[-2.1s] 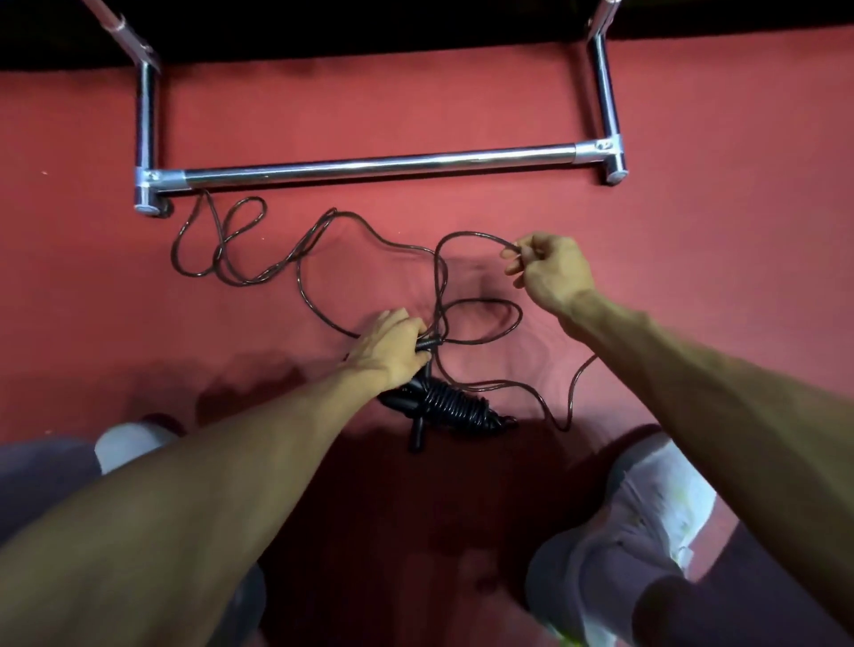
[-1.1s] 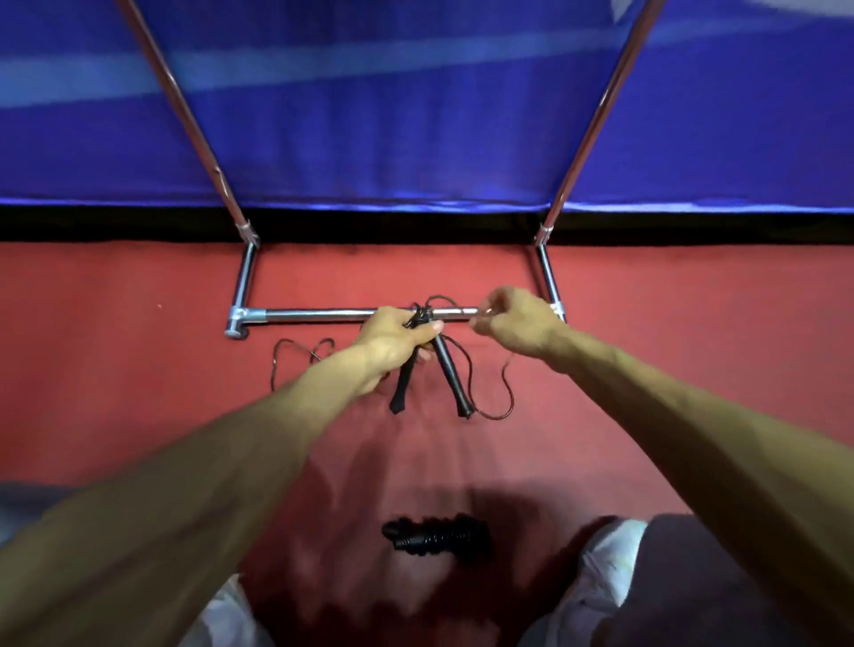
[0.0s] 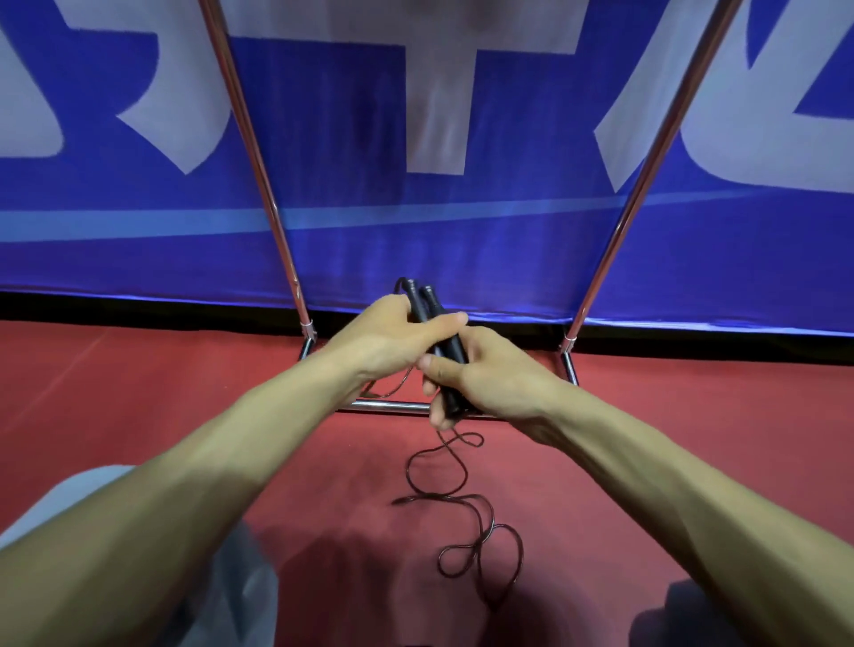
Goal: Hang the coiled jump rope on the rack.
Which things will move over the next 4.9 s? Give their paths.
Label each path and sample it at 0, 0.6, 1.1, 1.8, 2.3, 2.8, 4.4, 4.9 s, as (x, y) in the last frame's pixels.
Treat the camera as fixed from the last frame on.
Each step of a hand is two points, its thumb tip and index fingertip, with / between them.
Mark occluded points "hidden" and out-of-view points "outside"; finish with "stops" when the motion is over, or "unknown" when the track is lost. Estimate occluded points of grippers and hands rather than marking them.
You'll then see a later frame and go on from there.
black jump rope: (440, 340) (469, 370) (438, 336) (444, 324) (413, 272) (443, 288) (492, 357) (456, 316)
left hand: (467, 307)/(446, 342) (483, 384)/(458, 393) (451, 339)/(404, 348) (484, 339)/(434, 372) (463, 280)/(424, 314) (460, 305)/(454, 334) (463, 415)/(466, 399) (449, 291)/(411, 355)
right hand: (414, 357)/(421, 367) (469, 415)/(467, 353) (479, 380)/(503, 393) (530, 285)/(527, 312) (468, 356)/(487, 387) (439, 413)/(471, 430) (506, 378)/(511, 393) (455, 424)/(465, 432)

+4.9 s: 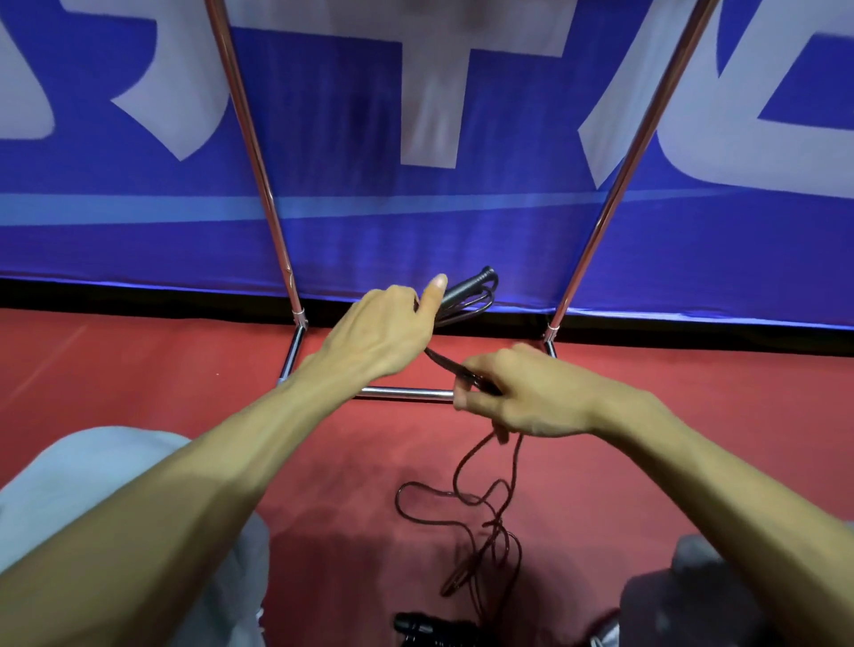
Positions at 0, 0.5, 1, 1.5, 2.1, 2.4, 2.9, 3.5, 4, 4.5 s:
black jump rope: (454, 296) (504, 395) (502, 348) (453, 290) (505, 394) (508, 405) (476, 310) (468, 358) (510, 395) (474, 293)
left hand: (448, 273)/(412, 332) (523, 434)/(458, 408) (484, 395)/(512, 330) (443, 276)/(410, 308) (541, 366)/(472, 416) (515, 444)/(460, 421) (479, 334)/(489, 280) (476, 316)/(436, 356) (522, 432)/(479, 407) (470, 306)/(462, 308)
right hand: (453, 393)/(462, 401) (488, 361)/(528, 355) (528, 297)/(517, 350) (442, 408)/(471, 440) (500, 319)/(508, 320) (503, 355)/(513, 358) (483, 357)/(480, 389) (481, 375)/(490, 370) (510, 361)/(518, 367) (493, 305)/(513, 376)

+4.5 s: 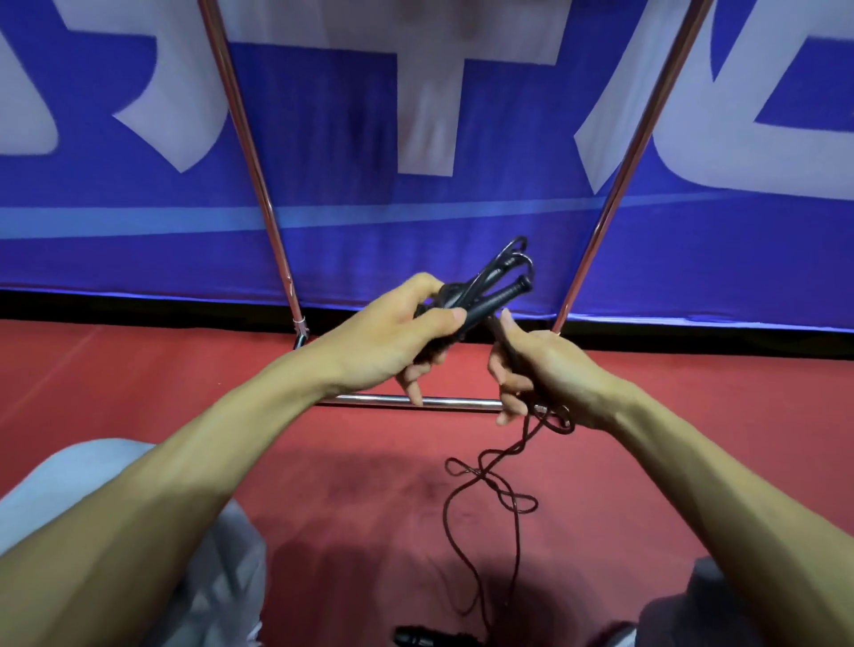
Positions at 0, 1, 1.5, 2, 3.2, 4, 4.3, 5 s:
black jump rope: (467, 302) (472, 381) (485, 384) (461, 292) (486, 381) (450, 299) (448, 323) (480, 393)
left hand: (463, 315)/(455, 317) (458, 406)/(468, 375) (503, 414)/(475, 396) (453, 294)/(462, 258) (501, 413)/(474, 368) (460, 315)/(462, 286) (454, 343)/(450, 314) (481, 425)/(499, 384)
right hand: (487, 313)/(507, 385) (503, 372)/(486, 372) (505, 362)/(504, 356) (483, 346)/(477, 355) (502, 323)/(496, 317) (477, 367)/(497, 386) (479, 383)/(499, 382) (495, 373)/(519, 373)

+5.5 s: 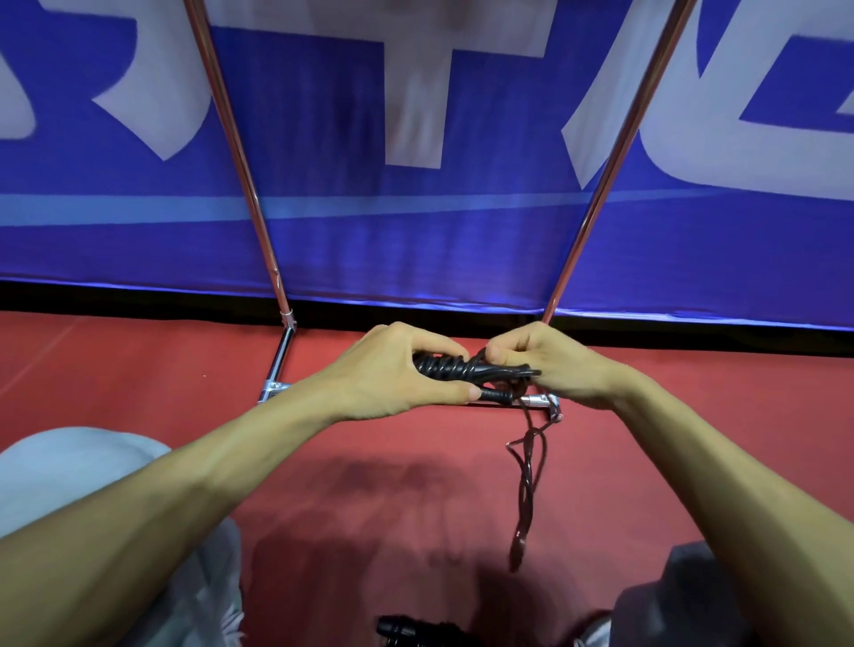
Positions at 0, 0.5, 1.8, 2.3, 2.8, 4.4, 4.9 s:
black jump rope: (459, 368) (444, 308) hidden (441, 324) (442, 325) (401, 331) (429, 421)
left hand: (486, 391)/(477, 373) (453, 321)/(455, 309) unknown
right hand: (473, 354)/(483, 391) (466, 328)/(467, 384) unknown

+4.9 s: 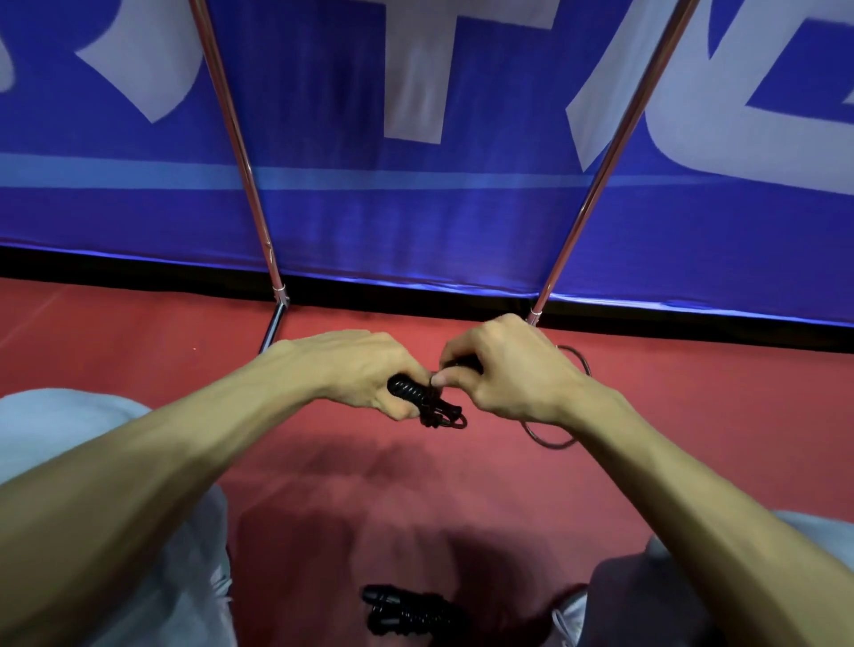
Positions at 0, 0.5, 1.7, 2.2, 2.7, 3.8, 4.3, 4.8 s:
black jump rope: (420, 396) (433, 343) (405, 311) (423, 324) (442, 337) (408, 298) (425, 368) (442, 357)
right hand: (430, 372)/(444, 377) (470, 308)/(462, 312) (430, 359)/(448, 367) unknown

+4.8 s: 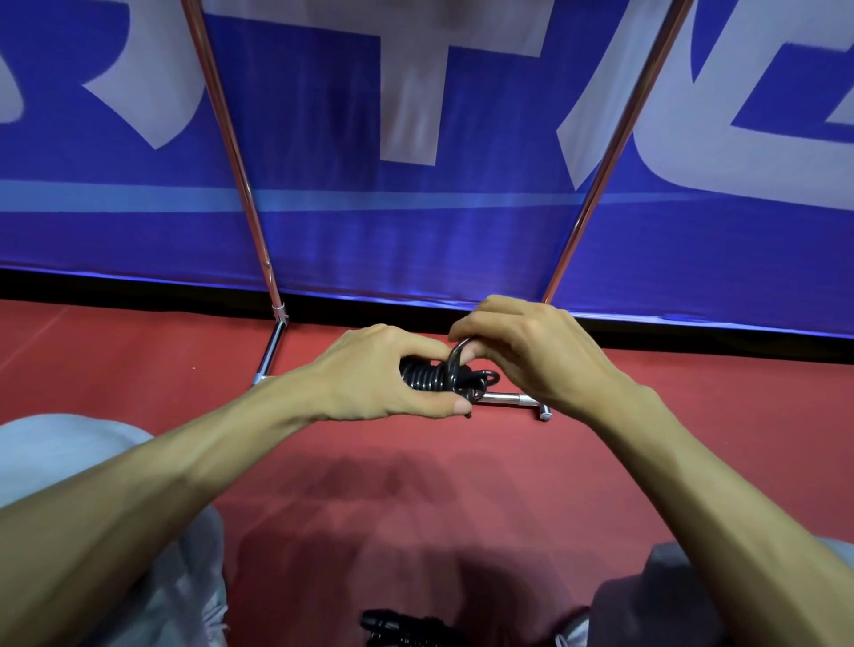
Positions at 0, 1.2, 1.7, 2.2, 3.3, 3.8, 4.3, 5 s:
black jump rope: (435, 378) (380, 308) (394, 309) (400, 316) (394, 341) (424, 331) (433, 344) (425, 346)
left hand: (470, 409)/(467, 388) (405, 258)/(404, 267) (423, 292)/(422, 290) (430, 300)/(428, 303) (425, 300)/(432, 322) (456, 328)/(453, 302) (456, 345)/(455, 306) (454, 357)/(430, 309)
right hand: (453, 345)/(449, 342) (436, 332)/(429, 376) (419, 381)/(418, 333) (449, 320)/(444, 333) (487, 288)/(463, 295) (467, 318)/(464, 318) (465, 321)/(468, 336) (458, 315)/(455, 327)

